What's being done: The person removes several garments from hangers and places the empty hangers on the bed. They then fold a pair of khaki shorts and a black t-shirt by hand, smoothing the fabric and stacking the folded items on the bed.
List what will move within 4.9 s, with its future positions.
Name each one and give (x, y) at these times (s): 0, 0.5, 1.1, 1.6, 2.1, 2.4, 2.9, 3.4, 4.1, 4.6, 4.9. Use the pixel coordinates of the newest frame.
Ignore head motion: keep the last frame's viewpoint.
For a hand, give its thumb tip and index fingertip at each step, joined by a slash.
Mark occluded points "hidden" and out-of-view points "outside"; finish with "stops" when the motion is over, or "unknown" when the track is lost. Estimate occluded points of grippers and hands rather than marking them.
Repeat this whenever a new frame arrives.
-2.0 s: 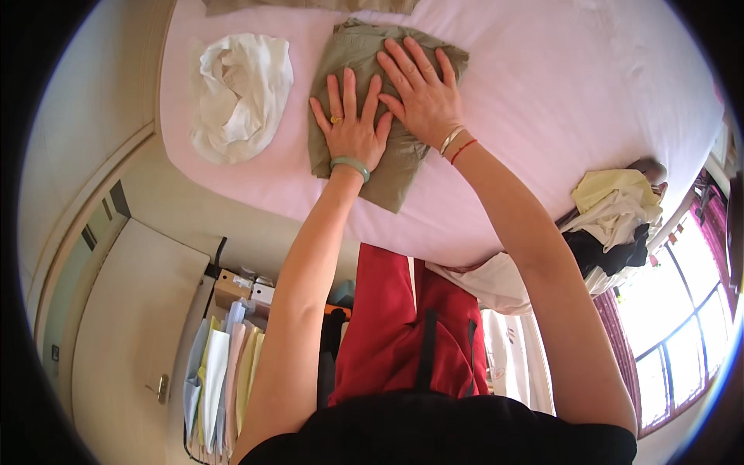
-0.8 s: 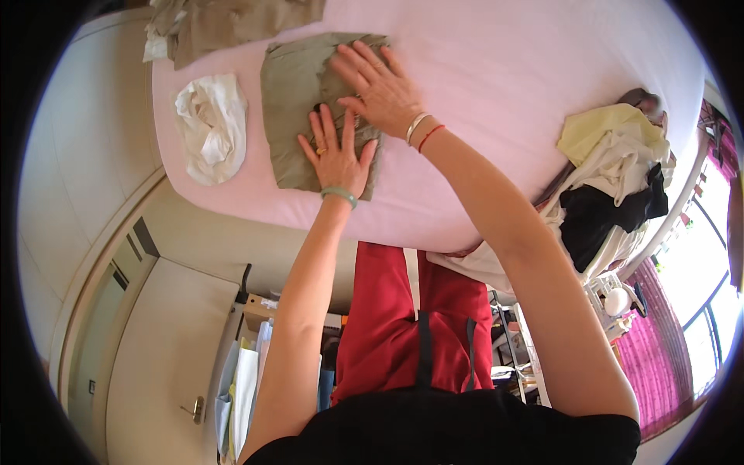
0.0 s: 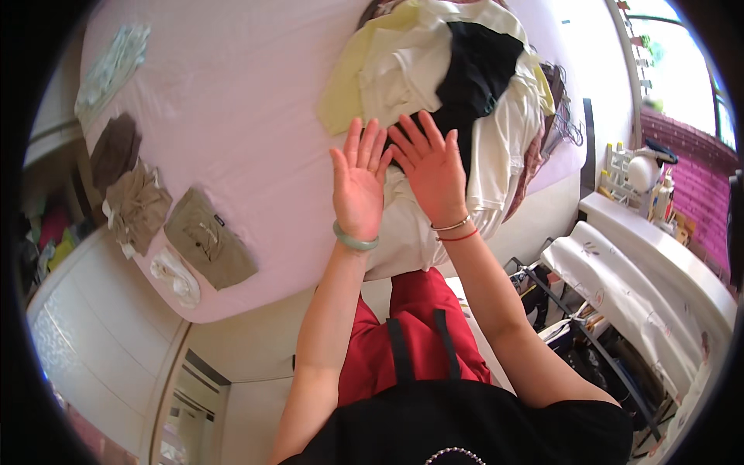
black t-shirt with teal print: (467, 84) (467, 84) (467, 84) (465, 104) (479, 108) (483, 129) (488, 189) (480, 192) (442, 214) (389, 296) (348, 299)
left hand: (328, 149)/(358, 119) (440, 77)/(429, 72) (440, 207)/(445, 180) (435, 149)/(436, 148) (424, 142)/(426, 138) (426, 172)/(429, 148) (539, 298)/(559, 276) (477, 257)/(473, 229) (416, 266)/(415, 257) (334, 275)/(370, 272) (241, 283)/(279, 268)
right hand: (456, 131)/(419, 114) (524, 138)/(499, 118) (513, 149)/(489, 131) (490, 154)/(478, 142) (479, 152)/(477, 149) (512, 148)/(513, 143) (486, 227)/(483, 217) (464, 216)/(454, 206) (419, 222)/(405, 211) (387, 279)/(375, 270) (502, 255)/(481, 245)

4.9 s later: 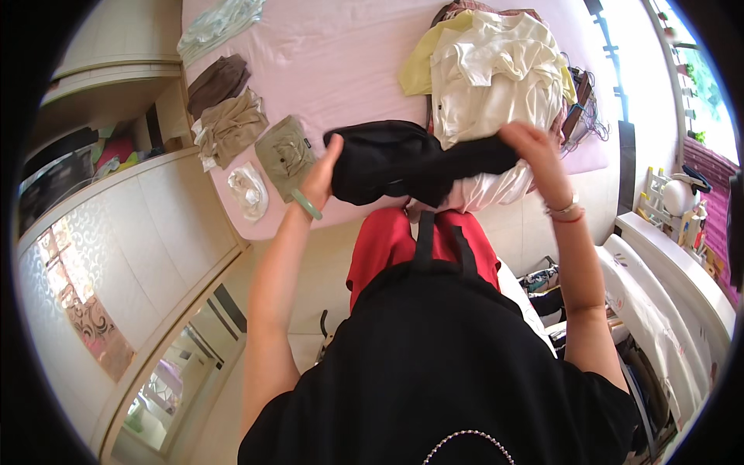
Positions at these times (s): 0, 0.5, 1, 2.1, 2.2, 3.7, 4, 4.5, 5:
black t-shirt with teal print: (409, 165) (429, 103) (419, 166) (437, 176) (436, 178) (364, 145) (366, 142) (377, 138) (386, 131)
left hand: (342, 139)/(366, 146) (372, 117)/(375, 114) (523, 236)/(520, 179) (495, 210)/(504, 166) (476, 190)/(484, 149) (324, 153)/(353, 134) (322, 144)/(344, 128) (324, 129)/(342, 112) (307, 123)/(317, 106)
right hand: (503, 129)/(494, 130) (526, 63)/(537, 51) (430, 204)/(424, 185) (430, 189)/(418, 178) (426, 182)/(414, 172) (416, 171)/(417, 177) (421, 156)/(417, 166) (447, 138)/(436, 135) (482, 123)/(472, 126)

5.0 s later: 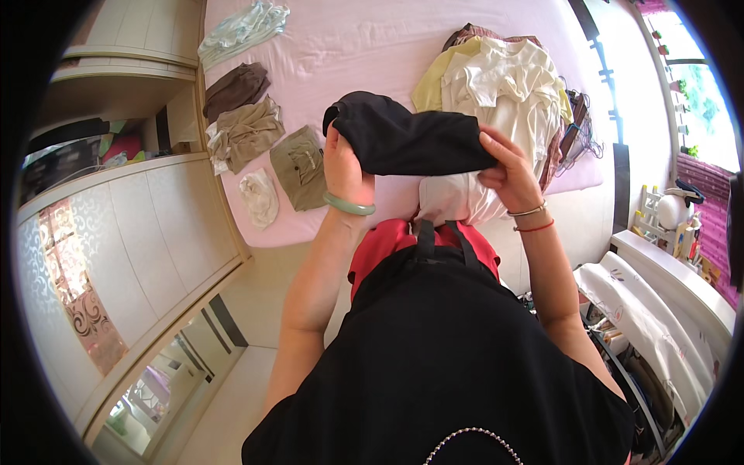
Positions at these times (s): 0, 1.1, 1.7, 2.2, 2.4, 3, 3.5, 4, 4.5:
black t-shirt with teal print: (407, 138) (425, 159) (451, 152) (324, 144) (299, 149) (360, 131) (396, 127) (406, 125) (384, 70)
left hand: (343, 121)/(352, 107) (386, 142)/(386, 142) (371, 117)/(382, 105) (314, 90)/(328, 79) (291, 92)/(307, 76) (233, 116)/(241, 93) (262, 85)/(263, 57) (237, 84)/(244, 65) (199, 39)/(197, 22)
right hand: (494, 130)/(486, 132) (429, 115)/(426, 113) (492, 127)/(491, 115) (436, 124)/(433, 106) (347, 121)/(355, 78) (449, 41)/(440, 35) (575, 86)/(541, 38) (570, 50)/(552, 25) outside

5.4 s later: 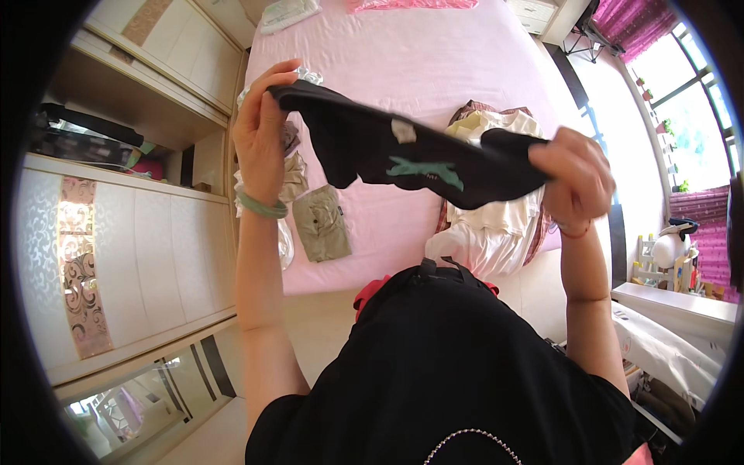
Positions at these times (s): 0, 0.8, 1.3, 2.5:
black t-shirt with teal print: (409, 153) (412, 184) (410, 175) (387, 150)
left hand: (274, 89)/(291, 72) (410, 141)/(421, 98) (399, 141)/(397, 123) (346, 84)/(336, 78)
right hand: (528, 158)/(533, 144) (425, 143)/(436, 121) (428, 138)/(436, 130) (462, 178)/(462, 173)

